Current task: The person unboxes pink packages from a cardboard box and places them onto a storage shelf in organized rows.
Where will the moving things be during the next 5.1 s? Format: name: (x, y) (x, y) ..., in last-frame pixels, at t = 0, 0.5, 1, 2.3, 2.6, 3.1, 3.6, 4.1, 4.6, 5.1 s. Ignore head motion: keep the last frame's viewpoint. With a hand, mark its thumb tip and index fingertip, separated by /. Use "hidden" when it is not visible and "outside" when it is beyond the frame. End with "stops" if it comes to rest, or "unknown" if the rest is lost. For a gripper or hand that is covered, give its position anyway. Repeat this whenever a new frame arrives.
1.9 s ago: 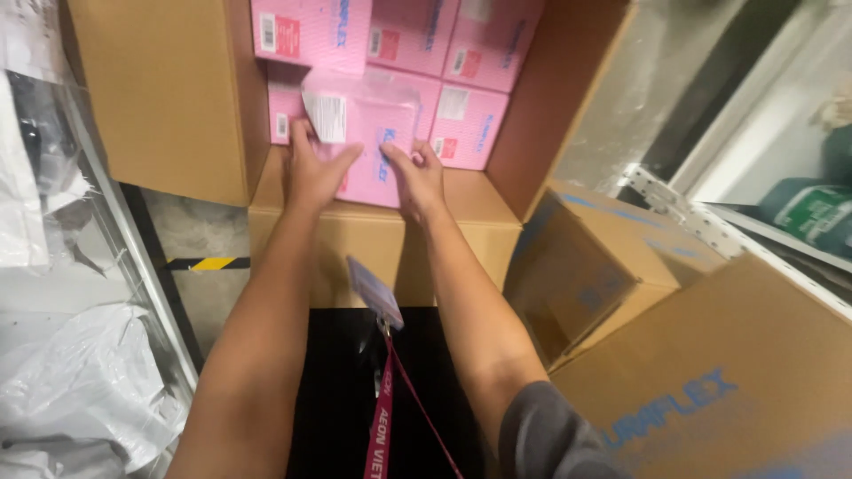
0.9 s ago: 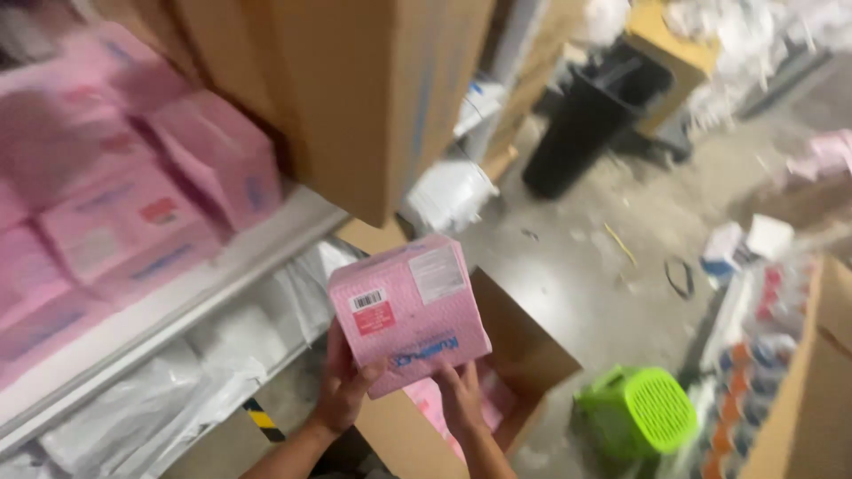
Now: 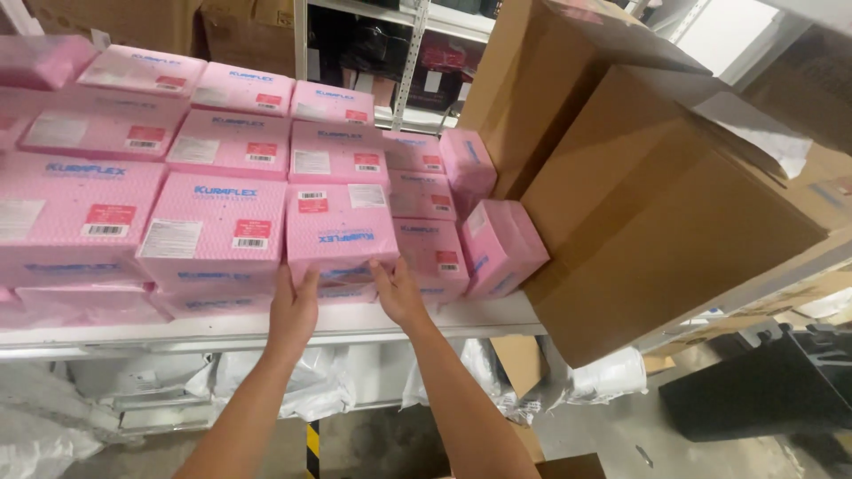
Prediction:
pink Kuraflex package: (341, 233) (332, 230) (334, 223) hidden hidden hidden hidden hidden (307, 216) (307, 216)
pink Kuraflex package: outside outside outside outside outside outside outside outside (522, 293) (462, 104)
left hand: (312, 269)/(300, 255) (355, 305)/(323, 261) (304, 241)/(292, 218) outside outside/(474, 475) outside outside outside (488, 325)/(452, 296) (450, 127)/(435, 89)
right hand: (375, 262)/(382, 253) (407, 223)/(409, 217) (372, 183)/(370, 177) outside outside outside outside outside (553, 364)/(560, 336) (496, 132)/(488, 130)

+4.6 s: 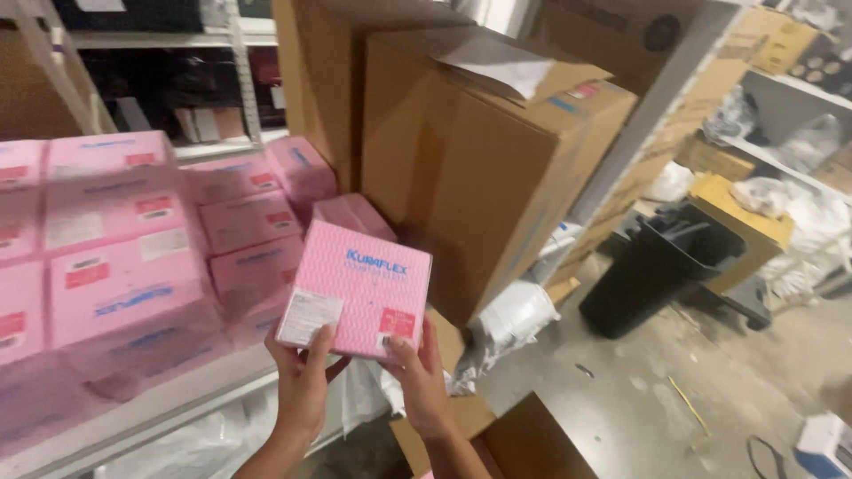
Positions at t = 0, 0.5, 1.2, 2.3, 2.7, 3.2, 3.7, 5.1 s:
pink Kuraflex package: (357, 290) (251, 132) (221, 143) hidden hidden hidden hidden hidden
left hand: (325, 332)/(295, 317) (243, 162)/(217, 130) (205, 171)/(201, 164) (440, 403)/(440, 388) outside outside outside/(450, 464) (461, 476)/outside
right hand: (399, 341)/(408, 312) (297, 152)/(296, 151) (256, 153)/(274, 149) (553, 379)/(540, 360) outside outside outside outside

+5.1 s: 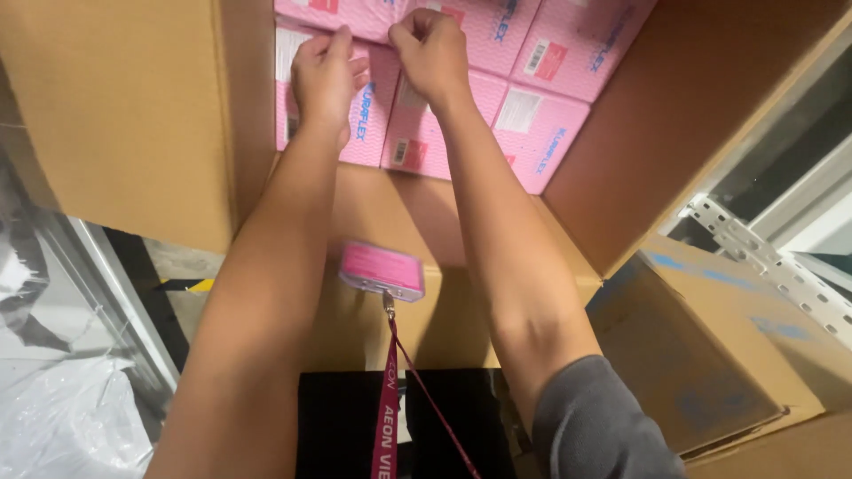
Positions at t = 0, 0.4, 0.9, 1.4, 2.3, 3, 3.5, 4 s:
pink Kuraflex package: (339, 13) (354, 0) (350, 2) outside hidden hidden hidden hidden
left hand: (344, 33)/(343, 39) (343, 33)/(346, 34) (331, 15)/(337, 25) (329, 18)/(335, 35) (362, 467)/(353, 313) unknown
right hand: (399, 30)/(405, 40) (406, 39)/(419, 66) (392, 17)/(400, 35) (403, 16)/(405, 36) outside/(761, 416) unknown

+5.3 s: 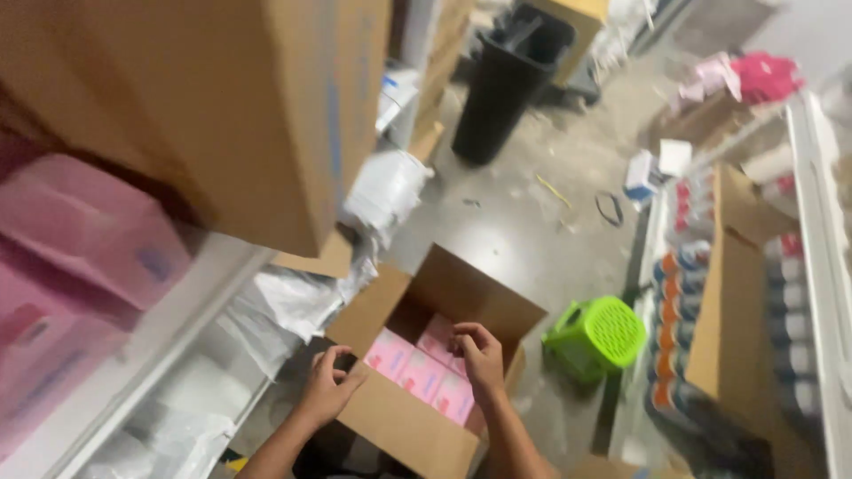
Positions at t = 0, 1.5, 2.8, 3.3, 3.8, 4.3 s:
pink Kuraflex package: (389, 355) (396, 375) (447, 312) (375, 330) (12, 407) outside
left hand: (365, 372)/(349, 347) (395, 357)/(395, 350) (438, 315)/(438, 311) (359, 396)/(308, 349) (123, 475)/outside outside
right hand: (462, 338)/(455, 334) (392, 395)/(397, 402) (472, 353)/(472, 347) (460, 356)/(451, 324) (174, 381)/(161, 311) outside

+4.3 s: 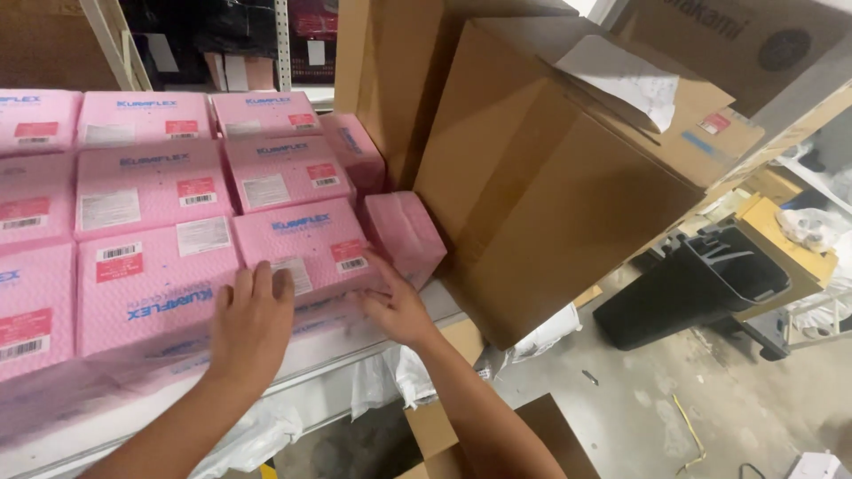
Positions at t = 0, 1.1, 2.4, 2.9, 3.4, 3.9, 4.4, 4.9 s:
pink Kuraflex package: (304, 255) (313, 234) stops
large cardboard box with paper note: (566, 180) (566, 180) (560, 168) (557, 189) (563, 172) (592, 113) (610, 109) (575, 168)
large taped cardboard box: (399, 80) (399, 80) (399, 80) (450, 32) (444, 87) (458, 73) (474, 57) (490, 41)
pink Kuraflex package: (403, 237) (406, 245) (388, 209) stops
left hand: (284, 311)/(284, 273) (282, 312)/(267, 254) (404, 75)/(375, 72) (422, 113)/(404, 72) (403, 101)/(392, 69) (421, 109)/(414, 87) (446, 114)/(435, 97) (461, 101)/(444, 86)
right hand: (361, 298)/(365, 253) (403, 256)/(433, 229) (563, 264)/(643, 256) (527, 280)/(608, 278) (629, 265)/(733, 246) (687, 167)/(678, 162) (650, 169)/(677, 153) (575, 224)/(614, 213)

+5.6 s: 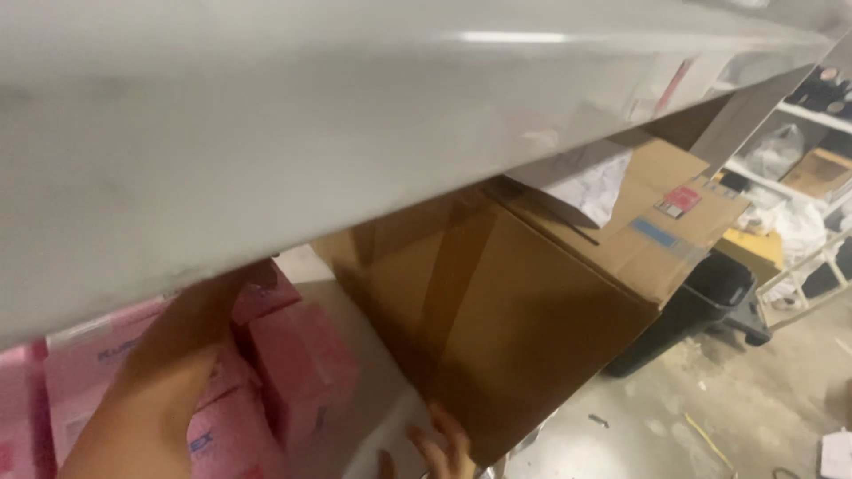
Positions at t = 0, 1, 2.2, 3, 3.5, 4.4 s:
pink Kuraflex package: (304, 370) (323, 382) (306, 353) hidden hidden hidden
pink Kuraflex package: (266, 290) (269, 298) (260, 267) hidden hidden hidden
left hand: (281, 260)/(265, 232) (286, 271)/(256, 233) (292, 329)/(300, 285) outside outside outside
right hand: (391, 445)/(415, 432) (361, 371)/(359, 378) (337, 364)/(345, 352) outside outside outside

